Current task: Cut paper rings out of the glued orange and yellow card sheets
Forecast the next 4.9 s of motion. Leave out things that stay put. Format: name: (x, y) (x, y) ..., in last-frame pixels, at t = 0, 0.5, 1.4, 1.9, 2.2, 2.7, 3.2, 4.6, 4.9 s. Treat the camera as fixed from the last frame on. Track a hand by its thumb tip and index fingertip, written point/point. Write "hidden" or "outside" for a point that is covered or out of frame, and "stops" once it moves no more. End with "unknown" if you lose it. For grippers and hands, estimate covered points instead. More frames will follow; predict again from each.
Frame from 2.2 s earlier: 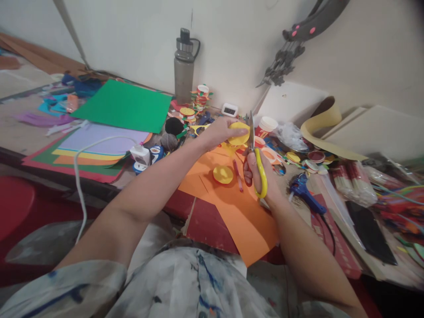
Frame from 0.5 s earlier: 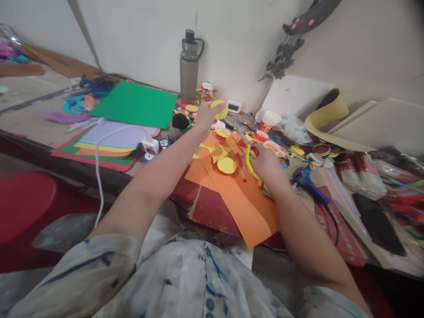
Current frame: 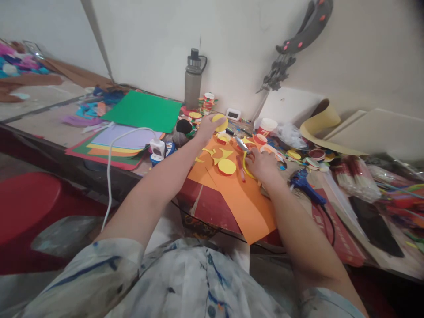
yellow card disc with ring: (220, 123) (214, 115) (217, 119) (226, 124) (240, 135) (245, 133) (280, 128) (248, 130) (247, 129)
yellow card offcut: (211, 155) (208, 152) (202, 197) (197, 231) stops
yellow disc with red rim: (227, 167) (227, 167) (227, 167) (227, 167) (227, 167) (227, 167) (227, 166) (222, 152) (222, 152)
left hand: (226, 116)/(224, 118) (215, 109)/(217, 111) (219, 119)/(217, 115) (229, 125)/(226, 123) (247, 136)/(240, 134) (250, 128)/(247, 134) (234, 169)/(241, 164) (247, 128)/(238, 131) (248, 127)/(239, 130)
right hand: (248, 157)/(251, 153) (206, 152)/(216, 145) unknown

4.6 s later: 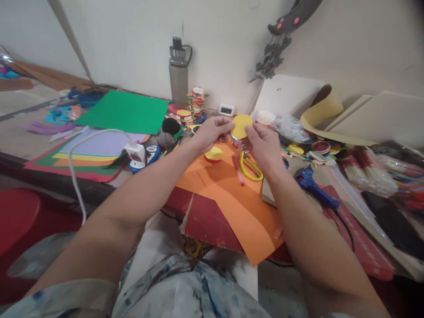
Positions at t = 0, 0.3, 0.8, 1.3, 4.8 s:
blue hot glue gun: (313, 185) (313, 185) (313, 185) (313, 185) (333, 129)
left hand: (241, 124)/(231, 128) (242, 122)/(232, 127) (247, 128)/(243, 122) (250, 137)/(247, 128) (240, 138)/(237, 124)
right hand: (240, 124)/(239, 131) (248, 118)/(242, 130) (244, 121)/(244, 132) (244, 119)/(244, 131) (309, 142)/(303, 147)

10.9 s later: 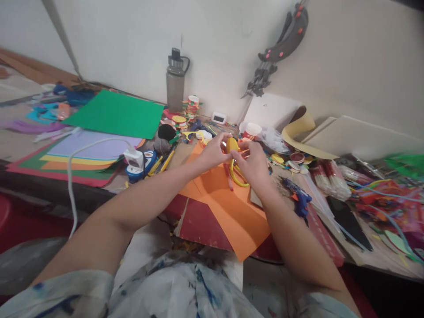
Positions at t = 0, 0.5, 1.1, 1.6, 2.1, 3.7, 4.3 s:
orange card strip with two glued rings: (245, 142) (245, 142) (245, 142) (245, 142) (245, 142) (245, 142) (251, 150)
left hand: (235, 157)/(231, 139) (236, 148)/(232, 146) (243, 153)/(232, 152) (240, 147)/(230, 147) (233, 157)/(238, 151) (232, 138)/(224, 142) (225, 141)/(223, 141)
right hand: (233, 148)/(238, 148) (240, 151)/(240, 155) (239, 149)/(242, 149) (245, 145)/(248, 152) (243, 145)/(241, 158) unknown

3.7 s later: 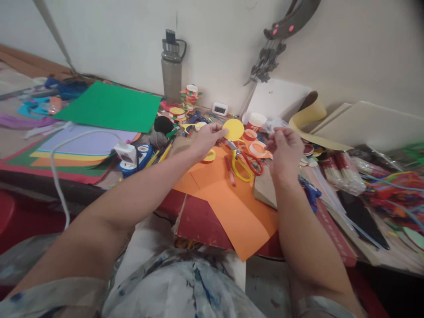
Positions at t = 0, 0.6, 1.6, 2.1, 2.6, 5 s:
yellow-handled scissors: (237, 156) (237, 156) (237, 156) (237, 156) (237, 156) (248, 144)
yellow card disc with ring: (233, 130) (231, 132) (192, 98) (221, 130) (225, 154) (220, 162)
orange card strip with two glued rings: (254, 143) (255, 142) (250, 144) (264, 135) (259, 134) (220, 105)
left hand: (233, 129)/(224, 134) (226, 132)/(223, 133) (187, 98)/(188, 101) (217, 130)/(214, 127) (223, 149)/(225, 147) (209, 109)/(208, 112)

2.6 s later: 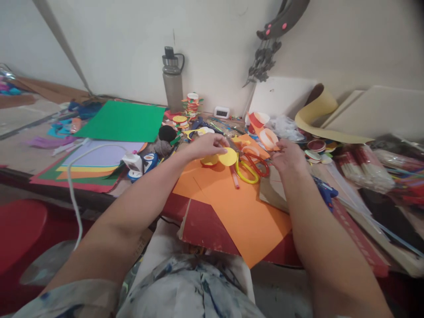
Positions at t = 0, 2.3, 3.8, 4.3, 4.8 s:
yellow-handled scissors: (241, 160) (250, 144) hidden (243, 146) (244, 144)
yellow card disc with ring: (228, 156) (223, 165) stops
orange card strip with two glued rings: (262, 133) (218, 109) (224, 114) (229, 110) (233, 113)
left hand: (226, 152)/(227, 150) (208, 114)/(208, 117) (211, 118)/(212, 117) (222, 122)/(214, 122) (224, 125)/(217, 126)
right hand: (272, 143)/(282, 141) (232, 149)/(239, 149) unknown

